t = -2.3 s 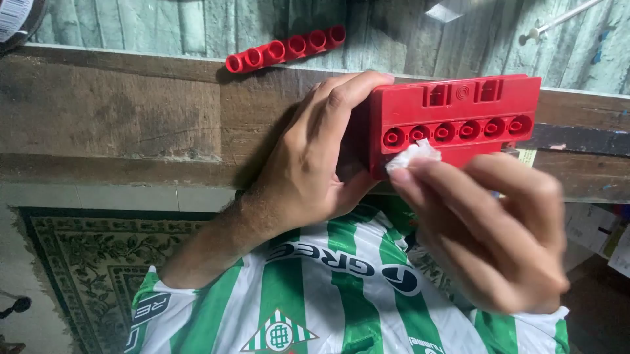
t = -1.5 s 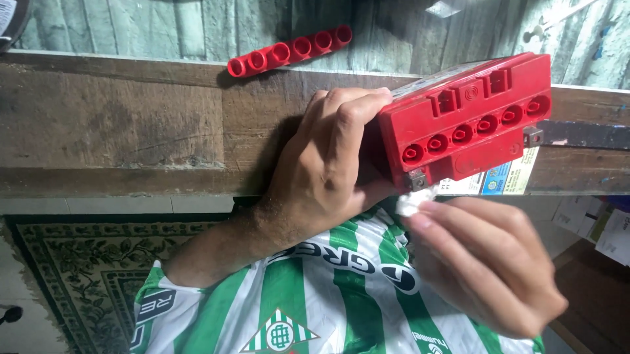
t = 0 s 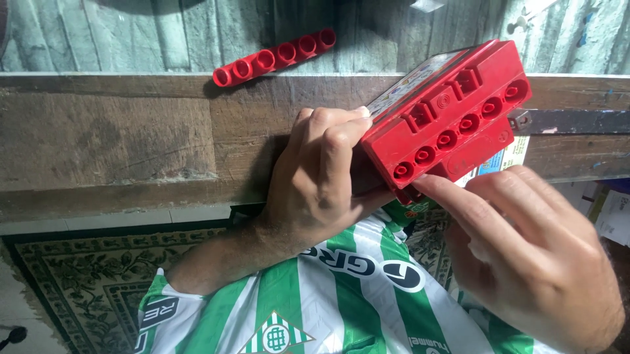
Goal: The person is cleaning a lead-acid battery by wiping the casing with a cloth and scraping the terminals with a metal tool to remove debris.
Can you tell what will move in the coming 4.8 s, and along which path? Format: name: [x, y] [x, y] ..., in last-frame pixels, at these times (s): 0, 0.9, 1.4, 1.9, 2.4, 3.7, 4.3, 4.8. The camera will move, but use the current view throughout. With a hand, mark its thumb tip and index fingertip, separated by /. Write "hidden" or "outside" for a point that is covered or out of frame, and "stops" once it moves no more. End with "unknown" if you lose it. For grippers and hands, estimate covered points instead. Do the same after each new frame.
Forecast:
left hand: [417, 187]/[366, 122] [408, 194]/[392, 192] [405, 189]/[348, 160] [409, 199]/[362, 134] [397, 204]/[369, 140] [411, 200]/[401, 186] [413, 205]/[399, 188] [413, 208]/[403, 188]
right hand: [472, 209]/[423, 173] [480, 186]/[428, 183] [444, 185]/[424, 204] [401, 213]/[429, 201] [399, 214]/[390, 225] [402, 205]/[412, 194] [433, 199]/[457, 176] [435, 214]/[426, 189]

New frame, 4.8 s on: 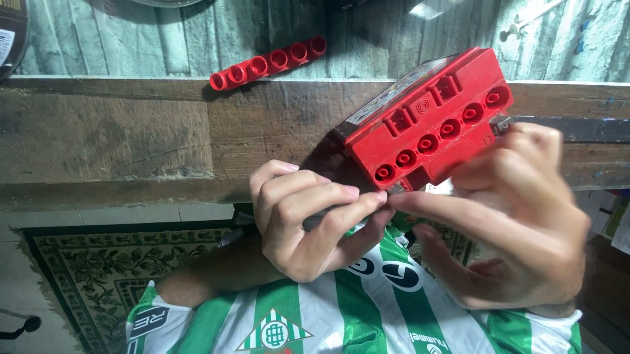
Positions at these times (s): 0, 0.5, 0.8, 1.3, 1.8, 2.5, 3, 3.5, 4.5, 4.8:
left hand: [387, 212]/[379, 192] [394, 199]/[378, 193] [385, 196]/[377, 197] [362, 187]/[379, 194] [366, 197]/[376, 200] [374, 188]/[374, 192] [367, 194]/[372, 191] [384, 191]/[375, 194] [370, 185]/[367, 202] [378, 184]/[374, 201]
right hand: [412, 219]/[403, 194] [405, 198]/[403, 175] [402, 196]/[401, 178] [397, 197]/[405, 181] [405, 207]/[416, 177] [387, 219]/[401, 191] [378, 202]/[402, 179] [402, 211]/[420, 181] [392, 204]/[398, 190] [400, 196]/[409, 172]

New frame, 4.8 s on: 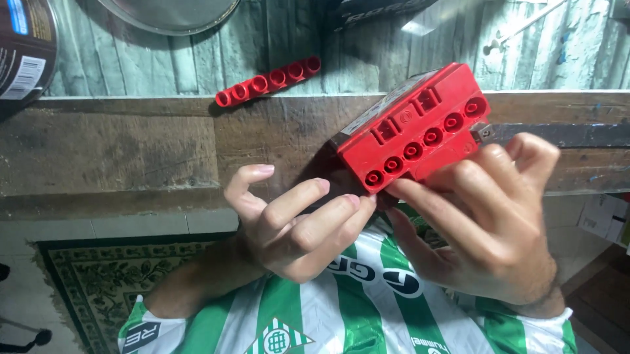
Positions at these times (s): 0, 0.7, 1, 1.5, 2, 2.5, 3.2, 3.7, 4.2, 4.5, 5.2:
red lead-acid battery: [411, 131] [406, 131] [404, 131] [409, 130] [407, 132] [410, 132] [414, 131] [414, 134] [409, 139] [400, 141] [414, 131]
crumpled white tissue: hidden hidden hidden hidden hidden hidden hidden hidden [580, 116] [555, 85] [450, 158]
left hand: [370, 190]/[366, 205] [368, 193]/[366, 206] [367, 193]/[368, 198] [380, 193]/[369, 205] [372, 201]/[364, 199] [371, 203]/[363, 194] [372, 200]/[362, 199] [376, 208]/[370, 195] [384, 204]/[380, 199] [371, 195]/[357, 180] [373, 188]/[343, 134]
right hand: [391, 201]/[397, 177] [396, 202]/[395, 186] [395, 201]/[397, 187] [385, 201]/[394, 181] [386, 199]/[387, 188] [383, 221]/[376, 212] [385, 198]/[390, 183] [390, 201]/[402, 184] [594, 119]/[564, 122] [585, 64]/[570, 35] [479, 156]/[493, 122]

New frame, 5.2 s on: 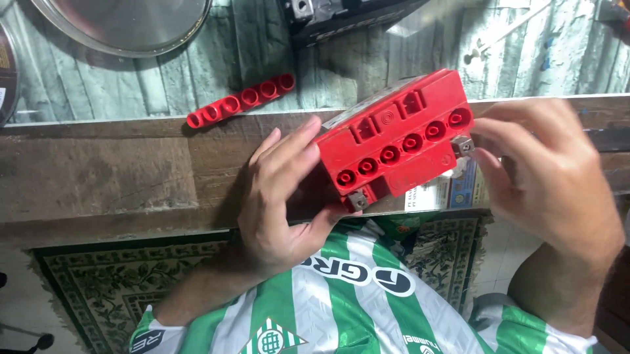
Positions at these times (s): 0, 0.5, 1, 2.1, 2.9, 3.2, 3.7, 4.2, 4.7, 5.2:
red lead-acid battery: [394, 141] [388, 142] [387, 138] [390, 135] [383, 139] [376, 139] [378, 144] [385, 137] [383, 142] [373, 141]
crumpled white tissue: [430, 169] [373, 210] [532, 60] [424, 39] stops
flat metal blade: [528, 159] [528, 159] [528, 159] [506, 158] hidden hidden [343, 223] [316, 226] [311, 225] [309, 223]
left hand: [349, 207]/[314, 156] [344, 205]/[356, 229] [368, 198]/[303, 149] [340, 181]/[307, 108] [351, 211]/[315, 152] [350, 186]/[344, 175] [351, 221]/[326, 159] [348, 204]/[306, 129] [350, 204]/[307, 132] [316, 197]/[313, 185]
right hand: [461, 164]/[474, 130] [387, 208]/[407, 187] [557, 69]/[581, 45] [495, 149]/[496, 141] [383, 189]/[354, 173] [397, 194]/[368, 175] [413, 187]/[415, 172] [396, 201]/[406, 187] [393, 182]/[398, 177] [396, 187]/[421, 187]

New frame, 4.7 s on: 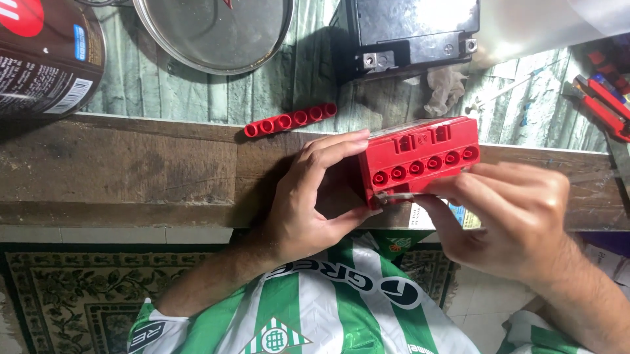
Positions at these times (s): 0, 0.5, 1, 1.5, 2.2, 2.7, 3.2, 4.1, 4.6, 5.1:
red lead-acid battery: [418, 160] [414, 158] [410, 151] [409, 146] [406, 143] [408, 144] stops
flat metal blade: [408, 197] [408, 196] [403, 196] [395, 190] [405, 193] [418, 195] [404, 189] [401, 192] [405, 189] [401, 194]
left hand: [382, 207]/[363, 145] [363, 197]/[361, 187] [364, 199]/[354, 194] [363, 198]/[356, 189] [362, 199]/[353, 188] [364, 198]/[354, 188] [371, 206]/[358, 188] [373, 204]/[360, 188] [373, 209]/[364, 189] [379, 215]/[369, 189]
right hand: [419, 192]/[424, 189] [423, 196]/[442, 198] [427, 195]/[427, 190] [424, 198]/[423, 182] [432, 202]/[435, 187] [437, 210]/[450, 197] [425, 205]/[435, 193] [422, 202]/[434, 185] [430, 212]/[427, 194] [430, 211]/[432, 201]

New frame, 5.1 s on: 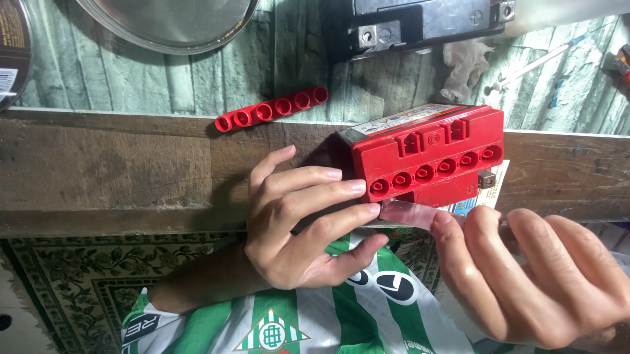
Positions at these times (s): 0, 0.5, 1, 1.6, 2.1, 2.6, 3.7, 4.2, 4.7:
red lead-acid battery: [426, 157] [424, 158] [424, 157] [421, 159] [423, 159] [425, 159] [430, 162] [433, 168] [432, 167]
flat metal blade: [413, 215] [414, 217] [429, 223] [411, 215] [424, 230] [420, 213] [422, 232] [476, 237] [559, 219]
left hand: [385, 237]/[373, 206] [409, 250]/[385, 206] [370, 261]/[364, 209] [358, 249]/[368, 207] [364, 252]/[380, 206] [375, 253]/[378, 207] [382, 207]/[387, 211] [434, 249]/[434, 214] [401, 203]/[394, 152]
right hand: [448, 233]/[451, 219] [449, 225]/[436, 215] [466, 278]/[464, 219] [460, 233]/[439, 202] [461, 236]/[459, 216] [462, 227]/[455, 202] [444, 229]/[441, 212] [495, 248]/[502, 225] [545, 218]/[564, 202]

